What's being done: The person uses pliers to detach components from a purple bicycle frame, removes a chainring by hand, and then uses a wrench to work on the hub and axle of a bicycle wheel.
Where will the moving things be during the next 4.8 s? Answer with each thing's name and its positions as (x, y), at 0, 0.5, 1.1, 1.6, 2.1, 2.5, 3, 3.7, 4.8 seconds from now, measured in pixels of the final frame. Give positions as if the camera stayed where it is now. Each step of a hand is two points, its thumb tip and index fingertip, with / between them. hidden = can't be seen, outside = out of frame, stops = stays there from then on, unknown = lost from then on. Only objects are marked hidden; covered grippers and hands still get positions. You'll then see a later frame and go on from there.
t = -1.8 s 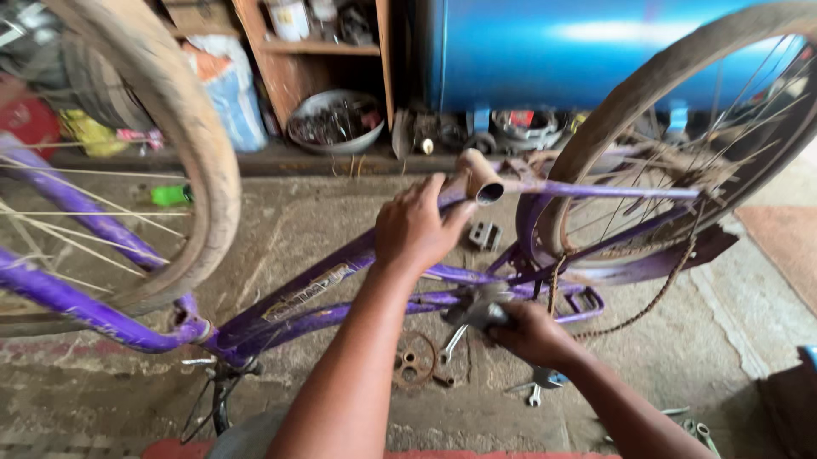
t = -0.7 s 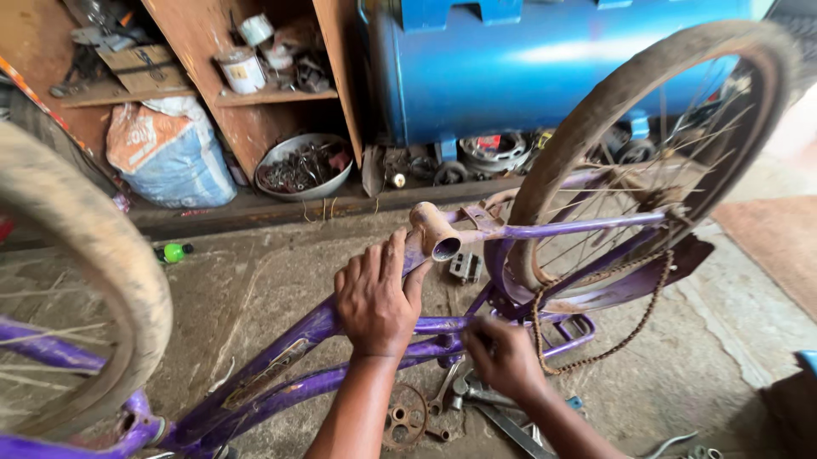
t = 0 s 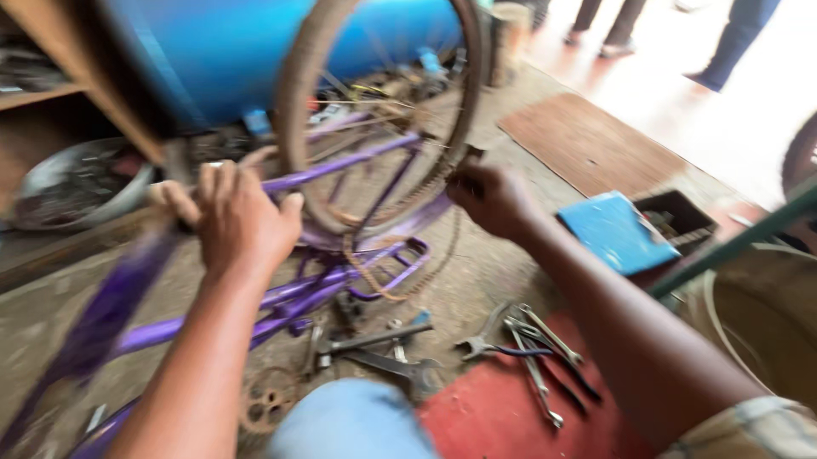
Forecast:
red-handled slip-joint pliers: (557, 366) (561, 317) (564, 308) (469, 87) hidden hidden outside hidden outside
left hand: (297, 198)/(251, 167) (531, 211)/(513, 142) (532, 227)/(522, 162) (413, 102)/(403, 93) outside outside outside outside (36, 107)/(31, 97)
right hand: (451, 192)/(451, 184) (566, 341)/(572, 332) (574, 328)/(585, 320) (477, 160)/(464, 168) (106, 138)/(122, 116) (138, 202)/(153, 177) (166, 219)/(184, 216) outside outside

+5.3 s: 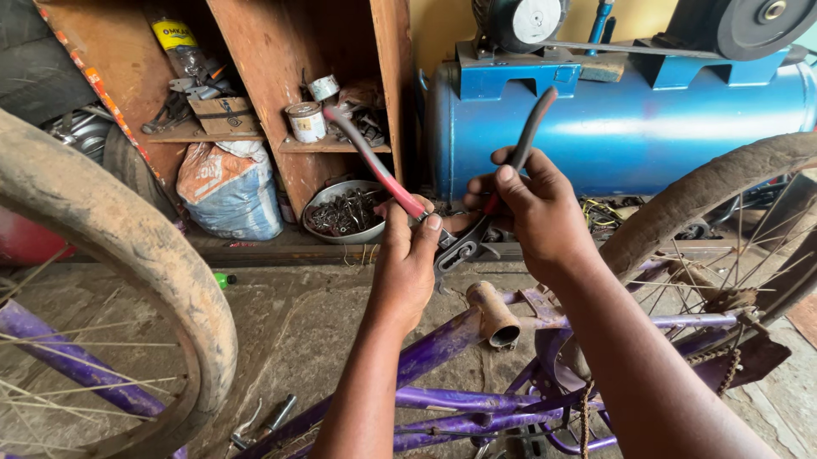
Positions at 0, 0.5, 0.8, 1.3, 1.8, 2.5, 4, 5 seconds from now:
left hand: (436, 219)/(431, 205) (447, 222)/(442, 210) (440, 219)/(435, 207) (461, 230)/(458, 218) (460, 230)/(460, 212) (467, 236)/(461, 215) stops
right hand: (502, 167)/(494, 162) (501, 169)/(495, 162) (515, 166)/(510, 168) (491, 185)/(488, 183) (487, 186)/(482, 182) (412, 152)/(527, 44) (405, 162)/(458, 84) (405, 161)/(452, 92)

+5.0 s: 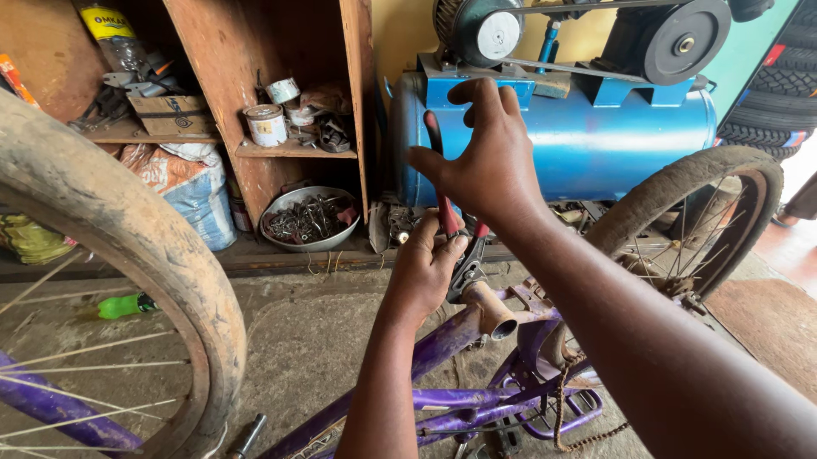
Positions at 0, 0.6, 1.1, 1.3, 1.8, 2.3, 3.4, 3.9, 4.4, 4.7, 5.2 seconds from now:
red-handled slip-joint pliers: (465, 237) (499, 230) (499, 229) (504, 229) (492, 233) (449, 247) (511, 226) (462, 238) (514, 230) (510, 226) (443, 270)
left hand: (465, 234)/(461, 220) (458, 275)/(464, 273) (456, 272)/(463, 273) (461, 268)/(466, 278) (451, 262)/(440, 304) (439, 259)/(445, 303) (435, 258)/(449, 298) (431, 257)/(442, 299) (455, 276)/(458, 277) (460, 280)/(462, 291) (460, 288)/(460, 287)
right hand: (416, 161)/(462, 96) (499, 134)/(558, 101) (517, 136)/(554, 106) (512, 133)/(563, 105) (502, 129)/(536, 98) (404, 159)/(430, 103) (524, 138)/(566, 108) (418, 155)/(474, 80) (542, 149)/(586, 121) (520, 140)/(576, 110) (365, 182)/(394, 108)

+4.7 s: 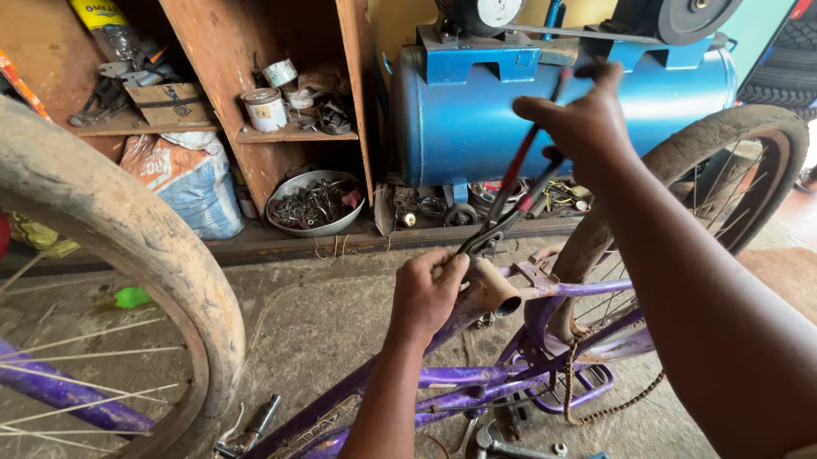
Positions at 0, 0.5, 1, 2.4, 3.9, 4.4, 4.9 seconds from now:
red-handled slip-joint pliers: (513, 201) (444, 249) (503, 205) (439, 248) (512, 203) (463, 216) (505, 205)
left hand: (463, 259)/(465, 270) (463, 268)/(463, 266) (457, 267)/(464, 263) (445, 276)/(447, 278) (455, 266)/(462, 262) (449, 270)/(456, 263) (461, 267)/(461, 274)
right hand: (523, 109)/(583, 74) (359, 161)/(385, 79) (507, 101)/(566, 71) (356, 160)/(384, 90) (527, 107)/(563, 93) (424, 118)/(454, 72) (512, 107)/(578, 66)

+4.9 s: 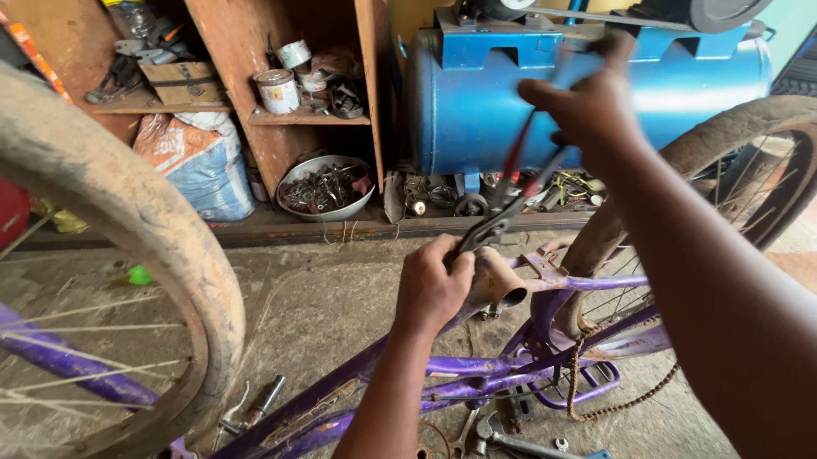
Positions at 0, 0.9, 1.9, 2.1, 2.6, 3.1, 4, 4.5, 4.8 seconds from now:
red-handled slip-joint pliers: (513, 194) (498, 194) (475, 204) (457, 221) (523, 195) (474, 201) (486, 202) (483, 203) (490, 199)
left hand: (465, 255)/(465, 263) (461, 254)/(464, 262) (458, 256)/(461, 259) (456, 256)/(463, 251) stops
right hand: (524, 92)/(595, 50) (495, 95)/(557, 36) (442, 107)/(483, 24) (410, 128)/(428, 59) (549, 111)/(565, 107) (446, 104)/(451, 87) (457, 91)/(475, 51) (458, 100)/(495, 38) (485, 92)/(547, 20)

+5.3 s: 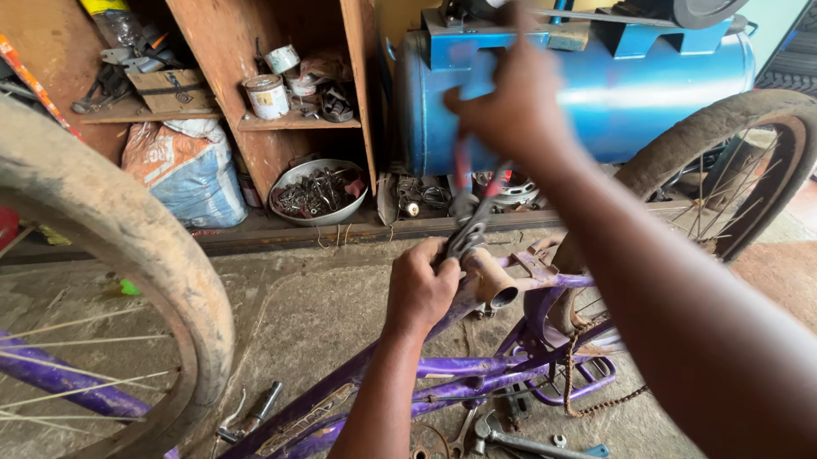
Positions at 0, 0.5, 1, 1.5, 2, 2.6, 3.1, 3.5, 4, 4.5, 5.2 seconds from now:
red-handled slip-joint pliers: (475, 199) (523, 199) (439, 231) (512, 193) (496, 194) (494, 192) (666, 185) (552, 236) (534, 251) (539, 248) (541, 247)
left hand: (448, 260)/(455, 253) (449, 258)/(455, 246) (447, 265)/(449, 265) (450, 261)/(454, 251) (448, 257)/(451, 249) (446, 263)/(456, 250) (456, 245)/(466, 250) (467, 242)/(472, 256) (466, 235)/(469, 253) stops
right hand: (451, 98)/(500, 26) (559, 113)/(599, 92) (377, 123)/(393, 36) (537, 97)/(591, 69) (509, 89)/(522, 68) (518, 60)/(522, 74) outside/(750, 36) (523, 254)/(517, 223) (516, 295)/(506, 244) (515, 292)/(499, 237) (514, 293)/(499, 234)

